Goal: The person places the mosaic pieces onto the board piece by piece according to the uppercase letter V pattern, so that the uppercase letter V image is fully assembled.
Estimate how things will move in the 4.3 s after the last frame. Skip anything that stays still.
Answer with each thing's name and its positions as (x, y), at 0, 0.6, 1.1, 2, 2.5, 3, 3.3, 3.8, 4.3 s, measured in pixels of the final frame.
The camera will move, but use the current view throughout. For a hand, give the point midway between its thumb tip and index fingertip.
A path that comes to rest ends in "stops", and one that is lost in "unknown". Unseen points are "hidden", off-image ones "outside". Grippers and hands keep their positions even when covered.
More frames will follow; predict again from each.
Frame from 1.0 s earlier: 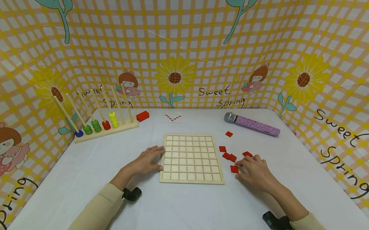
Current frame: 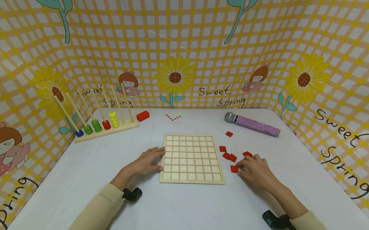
red square mosaic tile: (234, 169) (234, 169) (231, 169) (212, 168) (202, 169) (195, 169) stops
right hand: (246, 169) (246, 168) (242, 168) (225, 167) (215, 167) (207, 167) (206, 167) stops

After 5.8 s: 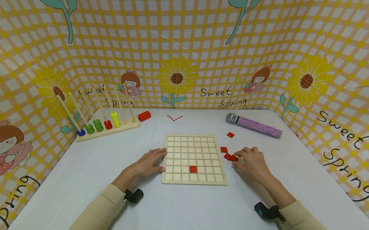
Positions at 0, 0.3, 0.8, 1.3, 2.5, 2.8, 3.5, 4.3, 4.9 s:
red square mosaic tile: (234, 158) (234, 158) (234, 159) (234, 158) (212, 162) (204, 162) (190, 162) (185, 162) (185, 162)
right hand: (242, 159) (245, 159) (245, 160) (245, 159) (224, 161) (216, 162) (202, 162) (196, 161) (196, 161)

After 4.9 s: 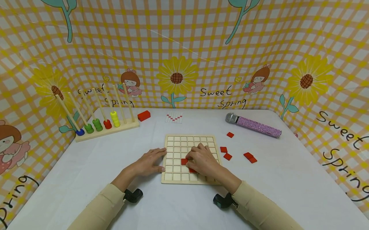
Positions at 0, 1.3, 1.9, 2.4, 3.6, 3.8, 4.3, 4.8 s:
red square mosaic tile: (228, 157) (228, 157) (228, 157) (228, 157) (228, 156) (227, 156) (221, 155) (207, 156)
right hand: (196, 161) (222, 156) (233, 154) (237, 155) (240, 155) (239, 155) (233, 155) (219, 156)

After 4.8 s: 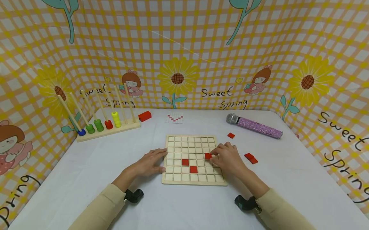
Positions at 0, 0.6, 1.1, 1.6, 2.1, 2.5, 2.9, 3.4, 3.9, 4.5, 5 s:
red square mosaic tile: (208, 157) (192, 156) (184, 156) (179, 156) stops
right hand: (220, 156) (205, 155) (197, 155) (191, 156) (190, 155) (190, 155) (190, 154) (199, 154) (213, 152) (227, 150) (232, 149)

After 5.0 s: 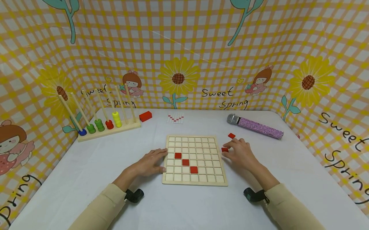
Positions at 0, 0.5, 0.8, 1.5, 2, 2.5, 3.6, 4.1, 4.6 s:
red square mosaic tile: (225, 150) (225, 150) (225, 150) (225, 151) (225, 150) (220, 149) (191, 150) (181, 150) (175, 150)
right hand: (232, 150) (235, 149) (235, 149) (237, 149) (237, 149) (232, 149) (204, 151) (193, 150) (187, 150)

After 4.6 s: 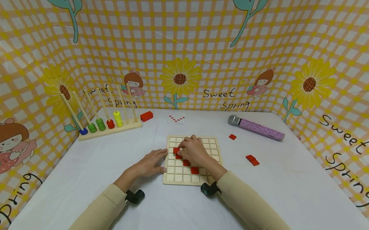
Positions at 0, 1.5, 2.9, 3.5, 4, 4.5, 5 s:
right hand: (189, 150) (184, 149) (210, 149) (234, 150) (250, 152) (256, 155) (259, 158)

